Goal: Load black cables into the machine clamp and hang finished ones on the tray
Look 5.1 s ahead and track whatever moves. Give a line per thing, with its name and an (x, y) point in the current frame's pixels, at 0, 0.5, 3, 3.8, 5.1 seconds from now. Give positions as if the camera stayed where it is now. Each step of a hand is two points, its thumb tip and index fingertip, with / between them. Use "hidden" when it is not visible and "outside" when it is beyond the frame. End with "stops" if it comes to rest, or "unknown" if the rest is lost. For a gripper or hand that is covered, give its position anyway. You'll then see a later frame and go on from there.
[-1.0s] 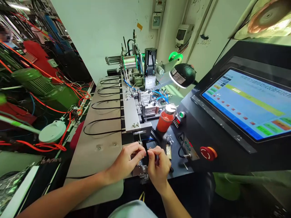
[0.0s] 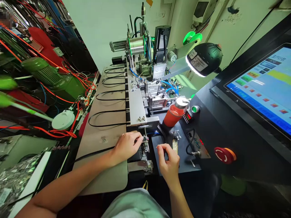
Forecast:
black cable: (82, 157) (80, 158) (72, 124) (82, 138) (85, 142)
left hand: (142, 137)/(141, 144) (143, 138)/(142, 141) outside (149, 152)/(148, 156) (143, 137)/(142, 145)
right hand: (160, 146)/(157, 152) (149, 134)/(151, 143) (163, 158)/(157, 155) (154, 153)/(153, 160) (156, 141)/(154, 150)

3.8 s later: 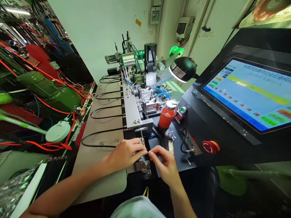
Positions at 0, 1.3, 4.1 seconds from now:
black cable: (82, 142) (84, 149) (87, 129)
left hand: (145, 152)/(145, 156) (139, 140)/(139, 147) (75, 127)/(79, 132)
right hand: (150, 152)/(150, 159) (152, 142)/(151, 150) (161, 155)/(160, 152)

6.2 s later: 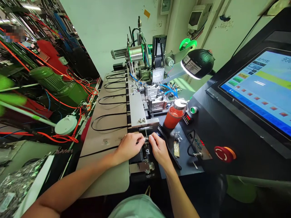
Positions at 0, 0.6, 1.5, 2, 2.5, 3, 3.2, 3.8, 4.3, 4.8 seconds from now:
black cable: (83, 156) (82, 152) (72, 152) (78, 150) (85, 148) (91, 147) (85, 137) (91, 150) (88, 146) (89, 146)
left hand: (144, 138)/(144, 145) (141, 143)/(147, 141) (118, 136)/(117, 142) unknown
right hand: (150, 136)/(153, 145) (152, 136)/(152, 144) (172, 154)/(166, 151) unknown

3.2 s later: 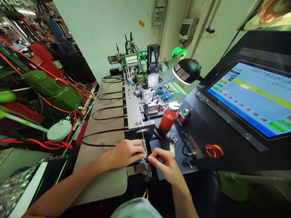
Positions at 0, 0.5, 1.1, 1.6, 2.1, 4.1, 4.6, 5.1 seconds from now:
black cable: (82, 141) (89, 154) (85, 150) (86, 150) (85, 149) (89, 131) stops
black cable: hidden hidden hidden hidden hidden hidden outside (32, 197)
left hand: (146, 153)/(144, 157) (145, 145)/(144, 153) (140, 141)/(139, 148) (140, 141)/(140, 148) (141, 140)/(140, 147) (54, 149)/(56, 151) (44, 171)/(44, 173) (52, 134)/(57, 134)
right hand: (148, 154)/(150, 162) (154, 149)/(152, 154) (156, 146)/(155, 153) (150, 140)/(146, 142) (146, 138)/(149, 147) unknown

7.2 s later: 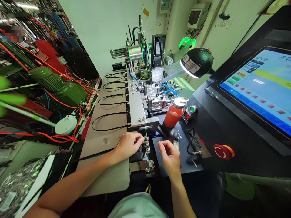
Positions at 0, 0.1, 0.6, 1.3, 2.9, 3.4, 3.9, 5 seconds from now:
black cable: (82, 159) (82, 159) (82, 158) (82, 156) hidden (83, 135) (88, 144) (88, 146)
left hand: (143, 138)/(143, 143) (143, 138)/(144, 143) (143, 139)/(144, 138) (138, 141)/(140, 140) unknown
right hand: (159, 142)/(158, 148) (158, 141)/(157, 148) (150, 135)/(152, 144) (155, 137)/(150, 139) (164, 150)/(159, 152) (164, 152)/(159, 157) (156, 147)/(154, 151) (161, 143)/(160, 149)

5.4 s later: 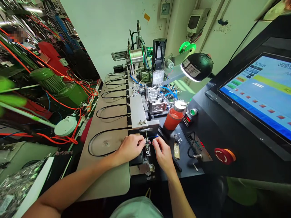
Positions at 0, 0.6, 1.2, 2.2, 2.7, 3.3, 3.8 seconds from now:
black cable: (89, 148) (85, 144) (86, 147) (91, 130) stops
black cable: hidden hidden hidden hidden (43, 211) (46, 174) (84, 160)
left hand: (143, 140)/(142, 148) (142, 144)/(148, 143) (139, 142)/(139, 145) (64, 147)/(65, 151) (66, 164)/(65, 165) (66, 102)/(70, 101) (150, 149)/(150, 153)
right hand: (154, 140)/(154, 147) (151, 137)/(151, 146) (158, 144)/(152, 147) unknown

